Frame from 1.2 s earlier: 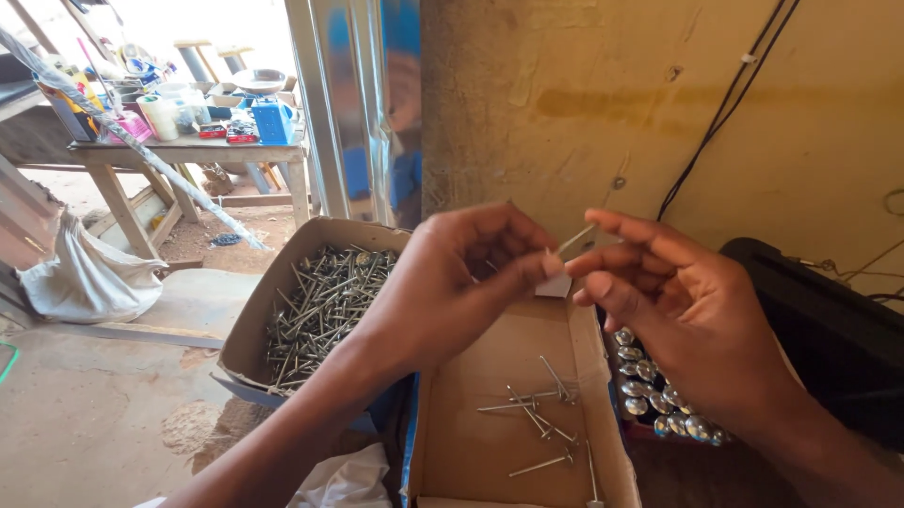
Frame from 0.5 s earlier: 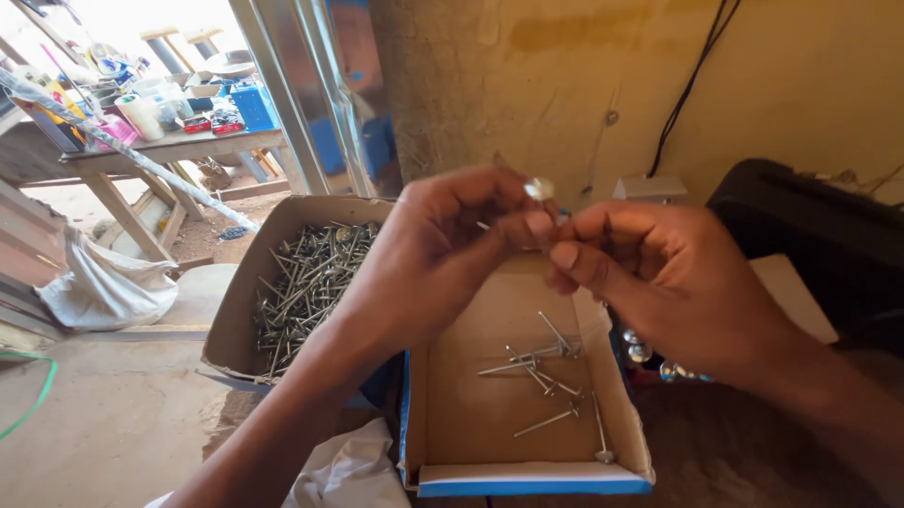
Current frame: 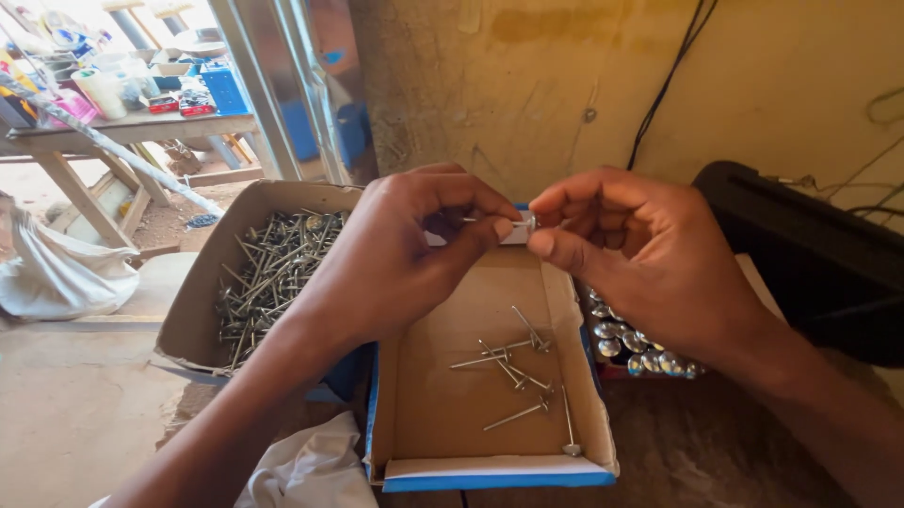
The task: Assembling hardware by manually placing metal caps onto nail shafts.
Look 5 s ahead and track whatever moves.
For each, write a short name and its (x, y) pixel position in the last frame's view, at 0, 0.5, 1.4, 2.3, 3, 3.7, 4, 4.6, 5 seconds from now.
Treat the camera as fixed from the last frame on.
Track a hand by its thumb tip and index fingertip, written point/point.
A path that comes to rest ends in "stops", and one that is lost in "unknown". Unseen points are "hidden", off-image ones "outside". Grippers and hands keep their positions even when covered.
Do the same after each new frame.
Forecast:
metal nail with domed cap: (514, 223) (524, 197) (527, 200) (514, 190) (503, 183) (511, 204) (507, 199) stops
left hand: (501, 228)/(512, 220) (491, 209)/(485, 201) (491, 199)/(484, 199) (479, 196)/(471, 200) (472, 187)/(467, 192) (483, 199)/(478, 204) (474, 189)/(473, 189) (470, 191)/(468, 188) (478, 186)/(470, 191)
right hand: (546, 246)/(537, 217) (560, 222)/(556, 193) (563, 221)/(554, 194) (566, 213)/(553, 176) (564, 225)/(555, 151) (563, 207)/(548, 192) (555, 221)/(537, 199) (555, 212)/(541, 185) (563, 208)/(546, 187)

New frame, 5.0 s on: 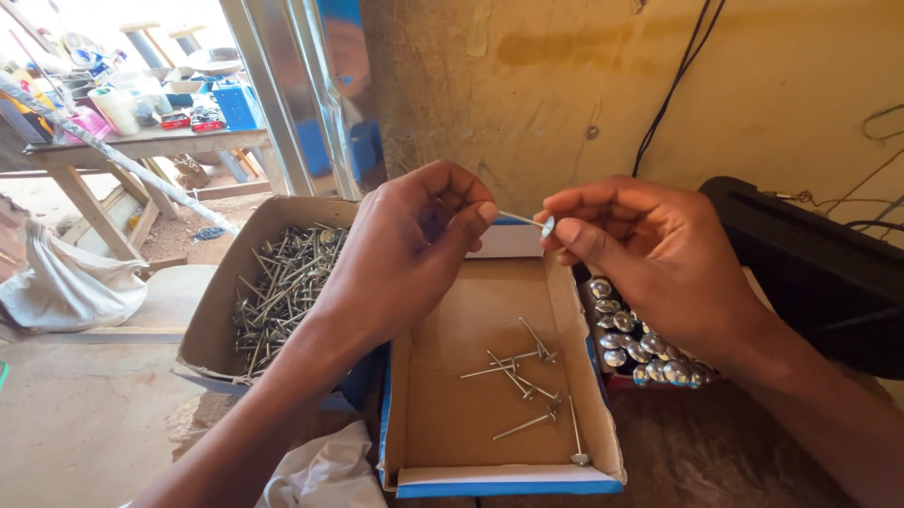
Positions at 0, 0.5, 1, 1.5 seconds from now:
left hand: (488, 210)/(481, 214) (503, 237)/(490, 230) (499, 229)/(488, 228) (503, 228)/(492, 228)

